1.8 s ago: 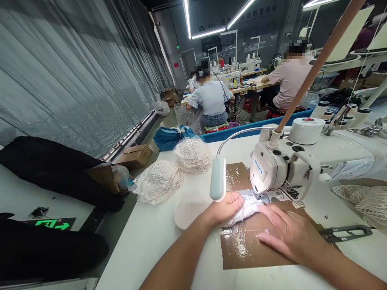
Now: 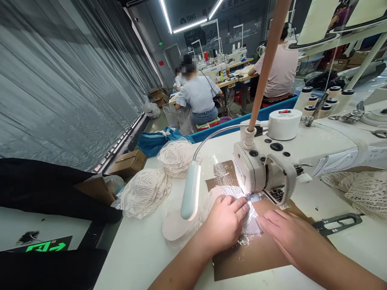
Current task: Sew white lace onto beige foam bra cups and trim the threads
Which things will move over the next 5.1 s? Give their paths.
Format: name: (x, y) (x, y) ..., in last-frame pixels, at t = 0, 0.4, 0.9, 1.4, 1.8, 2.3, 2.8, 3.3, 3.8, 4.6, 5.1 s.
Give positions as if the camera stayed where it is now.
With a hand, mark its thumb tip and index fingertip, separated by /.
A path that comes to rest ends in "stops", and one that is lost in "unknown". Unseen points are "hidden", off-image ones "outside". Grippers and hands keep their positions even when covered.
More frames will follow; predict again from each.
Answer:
beige foam bra cup with white lace: (242, 212) (230, 199) (230, 197) (244, 241) (239, 244) (245, 261) (247, 275) (253, 270) (256, 274) (260, 279) (258, 265)
black thread snips: (337, 224) (337, 224) (337, 224) (337, 224) (320, 221) (283, 239) (255, 247) (254, 238) (254, 242) (264, 250) (265, 236)
left hand: (243, 221)/(250, 207) (234, 209)/(243, 200) (239, 210)/(238, 195) (251, 276)/(259, 268) (232, 230)/(224, 197) (241, 235)/(240, 231) (246, 246)/(249, 238) (239, 261)/(244, 241) (237, 246)/(241, 223) (247, 249)/(241, 245) (236, 230)/(237, 223)
right hand: (278, 228)/(260, 225) (272, 217)/(254, 210) (267, 216)/(250, 206) (336, 230)/(307, 216) (337, 226)/(313, 214) (281, 235)/(262, 220) (249, 241)/(244, 239) (249, 235)/(253, 242) (244, 235)/(252, 244) (252, 244)/(262, 254) (253, 233)/(264, 243)

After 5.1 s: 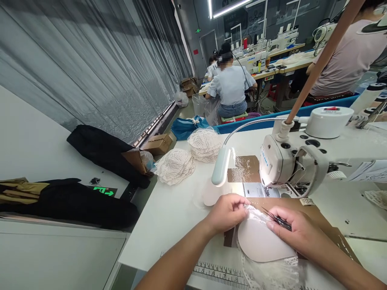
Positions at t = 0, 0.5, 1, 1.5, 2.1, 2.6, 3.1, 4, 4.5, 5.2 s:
beige foam bra cup with white lace: (265, 244) (268, 231) (263, 228) (262, 225) (259, 220) (256, 218) (252, 213) (254, 229) (267, 239) (293, 259)
beige foam bra cup with white lace: (215, 193) (215, 193) (215, 193) (215, 193) (215, 193) (215, 193) (215, 193) (233, 188) (236, 225) (241, 239)
black thread snips: (278, 219) (283, 217) (278, 221) (277, 215) (278, 219) (277, 220) (276, 221) (274, 243) (272, 232) (270, 215)
left hand: (249, 212)/(251, 208) (259, 204)/(265, 200) (257, 201)/(267, 200) (266, 206)/(268, 202) (263, 209)/(271, 203) (262, 209)/(266, 202) (254, 203)/(261, 197) (238, 183)/(239, 167) (240, 200)/(238, 201) (257, 224)/(251, 218)
right hand: (266, 218)/(275, 230) (287, 218)/(269, 206) (292, 221)/(267, 204) (293, 215)/(268, 199) (292, 216)/(271, 205) (290, 217)/(268, 204) (289, 217)/(272, 212) (292, 245)/(272, 243) unknown

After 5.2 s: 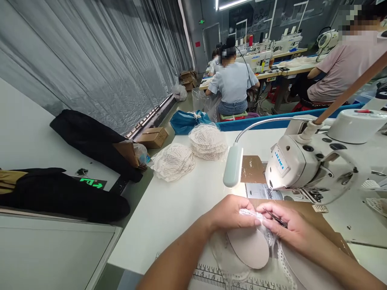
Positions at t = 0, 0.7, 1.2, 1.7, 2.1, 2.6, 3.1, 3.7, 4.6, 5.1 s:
beige foam bra cup with white lace: (248, 244) (250, 248) (251, 251) (251, 251) (252, 252) (247, 241) (249, 243) (250, 245) (247, 247) (250, 251)
black thread snips: (277, 219) (273, 222) (269, 221) (267, 220) (266, 222) (269, 214) (272, 214) (269, 219) (316, 233) hidden
left hand: (263, 227)/(255, 220) (267, 230)/(262, 228) (265, 233)/(251, 230) (265, 233)/(251, 228) (263, 233)/(259, 227) (246, 223)/(250, 214) (257, 222)/(254, 219) (260, 221)/(259, 222) (232, 184)/(246, 203) (250, 246)/(241, 232)
right hand: (263, 217)/(258, 218) (263, 222)/(261, 228) (261, 220)/(260, 226) (259, 219)/(260, 225) (256, 222)/(253, 216) (257, 213)/(257, 221) (262, 211)/(253, 210) (262, 218)/(258, 220) (296, 231)/(291, 221) unknown

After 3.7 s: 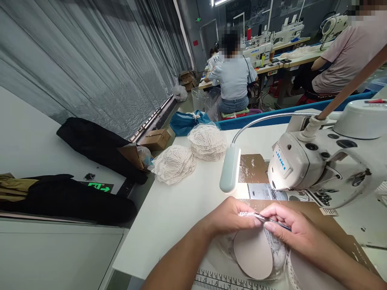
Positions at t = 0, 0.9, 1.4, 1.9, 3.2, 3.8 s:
beige foam bra cup with white lace: (253, 251) (251, 252) (254, 257) (260, 264) (256, 252) (255, 253)
black thread snips: (273, 222) (326, 236) hidden hidden (276, 221) (277, 223)
left hand: (264, 225)/(263, 225) (233, 186)/(249, 204) (254, 251)/(245, 236) (266, 251)/(250, 238) (265, 227)/(262, 231) (267, 230)/(256, 234)
right hand: (266, 222)/(261, 223) (304, 234)/(298, 223) unknown

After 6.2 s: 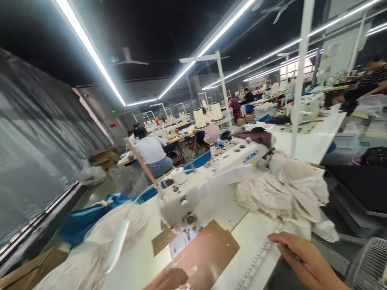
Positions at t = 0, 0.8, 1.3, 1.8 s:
black thread snips: (214, 223) (313, 180) (310, 193) (307, 196)
heap of lace-covered bra cups: (284, 193) (295, 195) (290, 190) (289, 193)
right hand: (279, 248)/(268, 239) (310, 175)/(299, 170) (302, 189)/(289, 190) (297, 191)/(286, 193)

